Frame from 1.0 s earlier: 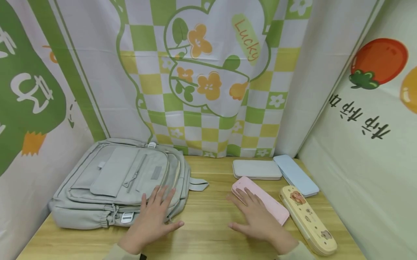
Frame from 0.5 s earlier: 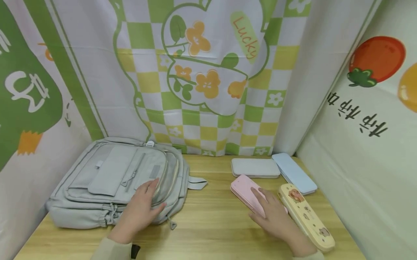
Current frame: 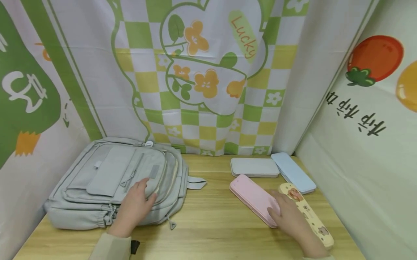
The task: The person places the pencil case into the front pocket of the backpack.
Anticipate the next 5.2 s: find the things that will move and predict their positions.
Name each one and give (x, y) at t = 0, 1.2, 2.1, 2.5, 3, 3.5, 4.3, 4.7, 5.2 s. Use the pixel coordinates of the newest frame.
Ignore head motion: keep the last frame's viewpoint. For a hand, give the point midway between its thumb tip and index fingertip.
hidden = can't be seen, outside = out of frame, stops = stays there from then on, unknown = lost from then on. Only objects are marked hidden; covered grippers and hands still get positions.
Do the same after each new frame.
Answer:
pink pencil case: (255, 201) (256, 200) (255, 200) (254, 201) (253, 199) (257, 194) (251, 196) (240, 193) (222, 187)
left hand: (156, 186) (158, 191) (159, 193) (158, 193) (157, 194) (155, 191) (143, 178) (136, 174) (127, 172)
right hand: (270, 198) (276, 201) (273, 206) (272, 206) (277, 206) (279, 203) (274, 203) (265, 199) (247, 191)

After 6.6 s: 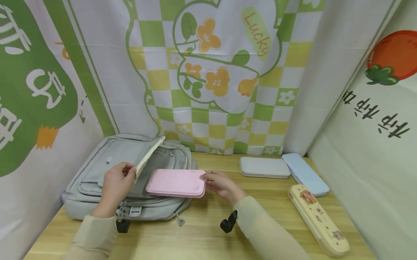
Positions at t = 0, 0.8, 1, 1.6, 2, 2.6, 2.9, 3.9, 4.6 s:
pink pencil case: (176, 183) (157, 180) (154, 180) (152, 180) (151, 182) (148, 183) (148, 182) (152, 184) (152, 184)
right hand: (204, 177) (181, 173) (177, 173) (174, 173) (168, 174) (163, 179) (163, 178) (192, 165) (219, 168)

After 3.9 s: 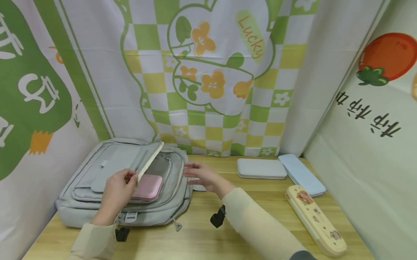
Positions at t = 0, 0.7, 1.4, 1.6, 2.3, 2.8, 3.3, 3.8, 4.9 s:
right hand: (188, 168) (216, 170) (241, 174) (247, 175) (284, 185) (306, 192) (323, 201) unknown

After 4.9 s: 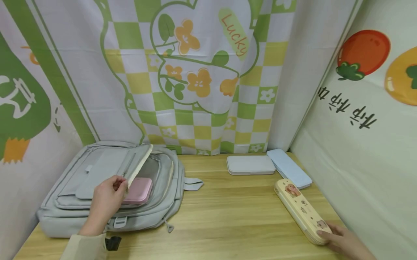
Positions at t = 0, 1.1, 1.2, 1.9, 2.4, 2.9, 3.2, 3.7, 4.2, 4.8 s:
yellow cartoon pencil case: (303, 211) (300, 205) (299, 205) (286, 195) (259, 184) (228, 179) (213, 176) (193, 169) (178, 169) (169, 169)

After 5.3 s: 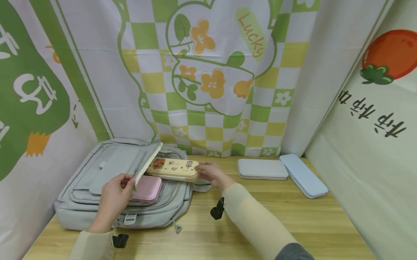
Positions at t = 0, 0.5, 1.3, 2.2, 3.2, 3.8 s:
yellow cartoon pencil case: (173, 169) (165, 167) (158, 166) (157, 170) stops
right hand: (199, 166) (189, 164) (177, 164) (171, 168) (210, 161) (243, 161)

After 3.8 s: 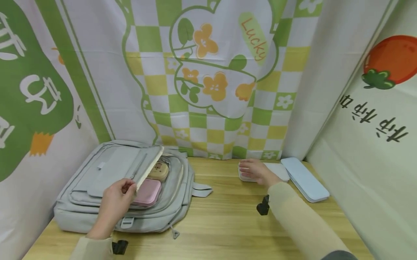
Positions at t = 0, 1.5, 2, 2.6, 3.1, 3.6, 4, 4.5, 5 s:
light blue pencil case: (305, 180) (305, 180) (305, 180) (305, 180) (304, 179) (306, 178) (311, 178) (316, 175) (299, 167)
right hand: (245, 164) (327, 182) (327, 187) (322, 191) (320, 190) (326, 190) (333, 188) (336, 184) (320, 176)

